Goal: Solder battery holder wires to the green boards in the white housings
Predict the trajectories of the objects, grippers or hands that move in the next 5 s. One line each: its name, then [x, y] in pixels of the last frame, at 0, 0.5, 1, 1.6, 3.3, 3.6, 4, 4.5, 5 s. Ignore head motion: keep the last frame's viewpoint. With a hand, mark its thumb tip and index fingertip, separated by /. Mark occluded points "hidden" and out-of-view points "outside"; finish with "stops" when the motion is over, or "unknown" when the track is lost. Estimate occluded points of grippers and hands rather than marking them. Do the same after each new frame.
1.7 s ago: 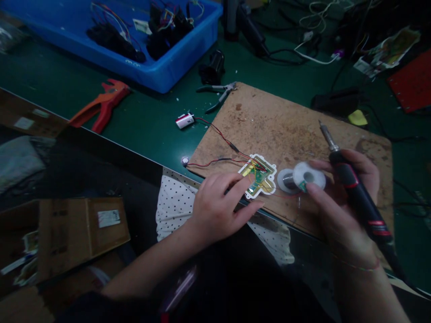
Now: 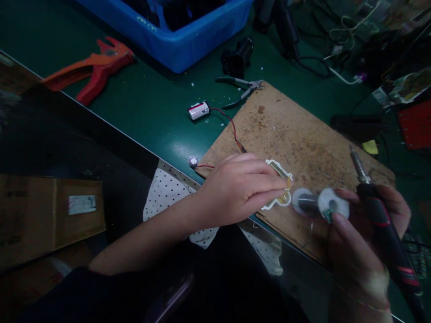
black and red soldering iron: [381, 224] [379, 221] [389, 229] [402, 244] outside outside outside outside outside
white solder wire spool: [325, 205] [324, 204] [326, 205] [336, 208] [332, 206] stops
white housing with wired green board: [276, 184] [275, 182] [280, 185] [285, 184] stops
small green circuit board: [328, 215] [327, 215] [329, 214] [338, 219] stops
left hand: [284, 192]/[288, 188] [274, 182]/[291, 173] [290, 194]/[284, 181] [324, 219]/[325, 214] [324, 222]/[322, 226] [323, 221]/[322, 226] stops
right hand: [325, 219]/[382, 189] [326, 219]/[381, 189] [329, 217]/[385, 191] [341, 223]/[385, 193] [422, 228]/outside outside/[424, 206] outside outside/[428, 246] outside

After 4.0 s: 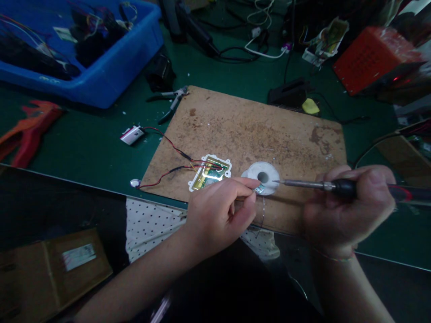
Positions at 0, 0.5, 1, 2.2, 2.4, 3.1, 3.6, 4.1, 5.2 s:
black and red soldering iron: [367, 190] [358, 190] [349, 192] [346, 193] [346, 193] [362, 183] [313, 187] [307, 183] [312, 188]
left hand: [249, 196]/[249, 200] [250, 197]/[249, 201] [249, 197]/[249, 200] [250, 196]/[250, 201] [250, 197]/[250, 201] [250, 197]/[250, 201] [252, 196]/[251, 201] [194, 190]/[194, 188] [240, 192]/[241, 194]
right hand: [373, 172]/[348, 191] [361, 172]/[335, 186] [336, 175]/[333, 187] [329, 177]/[328, 190] [330, 177]/[327, 190] [388, 174]/[341, 178] [260, 194]/[298, 146] [258, 193]/[290, 147] [258, 194]/[291, 148]

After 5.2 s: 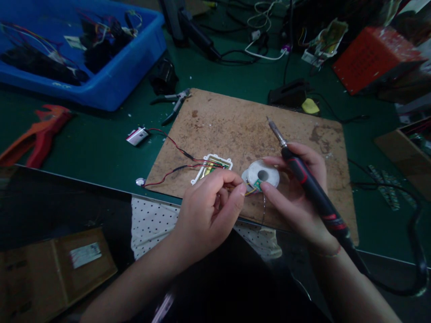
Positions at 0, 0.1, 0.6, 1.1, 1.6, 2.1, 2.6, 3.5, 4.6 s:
black and red soldering iron: [310, 184] [309, 184] [308, 184] [365, 184] [346, 193] [341, 193] [341, 192] [351, 192] outside
left hand: [241, 189]/[242, 191] [244, 190]/[244, 191] [251, 192]/[251, 194] [248, 192]/[247, 197] [248, 192]/[247, 198] [247, 193]/[246, 198] [248, 192]/[247, 198] [247, 192]/[246, 198] [243, 191]/[246, 199]
right hand: [258, 191]/[289, 146] [258, 191]/[288, 146] [260, 192]/[289, 147] [393, 179]/[339, 169] [340, 178]/[326, 190] [324, 178]/[315, 189] [327, 179]/[316, 190] [348, 179]/[336, 190] outside/[414, 74]

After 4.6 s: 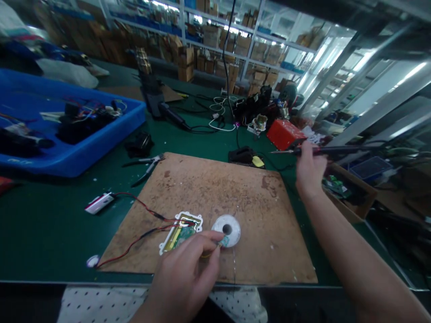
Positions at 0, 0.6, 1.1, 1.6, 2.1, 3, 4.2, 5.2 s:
black and red soldering iron: [311, 151] [271, 143] stops
white housing with wired green board: [182, 233] [182, 233] [182, 233] [182, 233] [182, 233] [187, 193] [182, 195] [178, 197]
small green circuit board: [224, 240] hidden hidden [220, 240] [215, 224] [217, 194] [212, 197] [214, 202]
black heat-shrink sleeve: hidden hidden hidden hidden [264, 188] [228, 185] [227, 194] [222, 201]
right hand: [307, 141]/[297, 152] [273, 159]/[274, 160] [352, 190]/[356, 187] [352, 191]/[355, 184] [263, 196]/[260, 182] [225, 193]/[221, 182] [223, 199]/[215, 183] [219, 210]/[211, 189]

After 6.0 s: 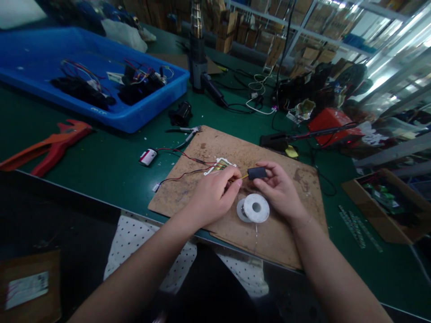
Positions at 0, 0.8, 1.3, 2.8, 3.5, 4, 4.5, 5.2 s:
white housing with wired green board: [221, 167] [221, 167] [221, 167] [353, 153] [281, 204] [282, 213] stops
small green circuit board: hidden [264, 174] hidden hidden hidden [269, 220] stops
black heat-shrink sleeve: [257, 173] [249, 182] hidden hidden [278, 205] [278, 208] stops
black battery holder: [181, 113] [181, 113] [181, 113] [181, 113] [181, 113] [181, 113] [183, 100] [197, 203]
left hand: [240, 182]/[240, 184] [249, 193]/[249, 171] [248, 183]/[249, 176] outside [265, 205]/[276, 206] [245, 193]/[262, 181] [185, 85]/[188, 98] [178, 213]/[196, 200]
right hand: [253, 182]/[255, 166] [253, 179]/[244, 176] [260, 172]/[258, 158] [305, 172]/[319, 152] [316, 210]/[313, 208] [309, 228]/[323, 208] [313, 236]/[323, 229] [202, 212]/[199, 203]

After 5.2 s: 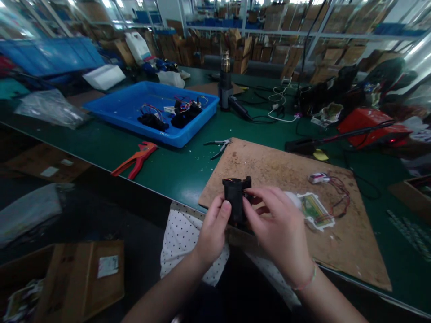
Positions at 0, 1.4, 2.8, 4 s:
black and red soldering iron: [347, 135] [347, 135] [350, 135] [330, 206]
small green circuit board: [302, 212] [302, 212] [302, 212] [290, 208]
left hand: [228, 201]/[237, 194] [222, 184]/[222, 193] [267, 227]/[282, 223] [269, 206]/[273, 209]
right hand: [246, 200]/[243, 193] [361, 246]/[382, 250] [325, 133]/[328, 141] [300, 208]/[322, 185]

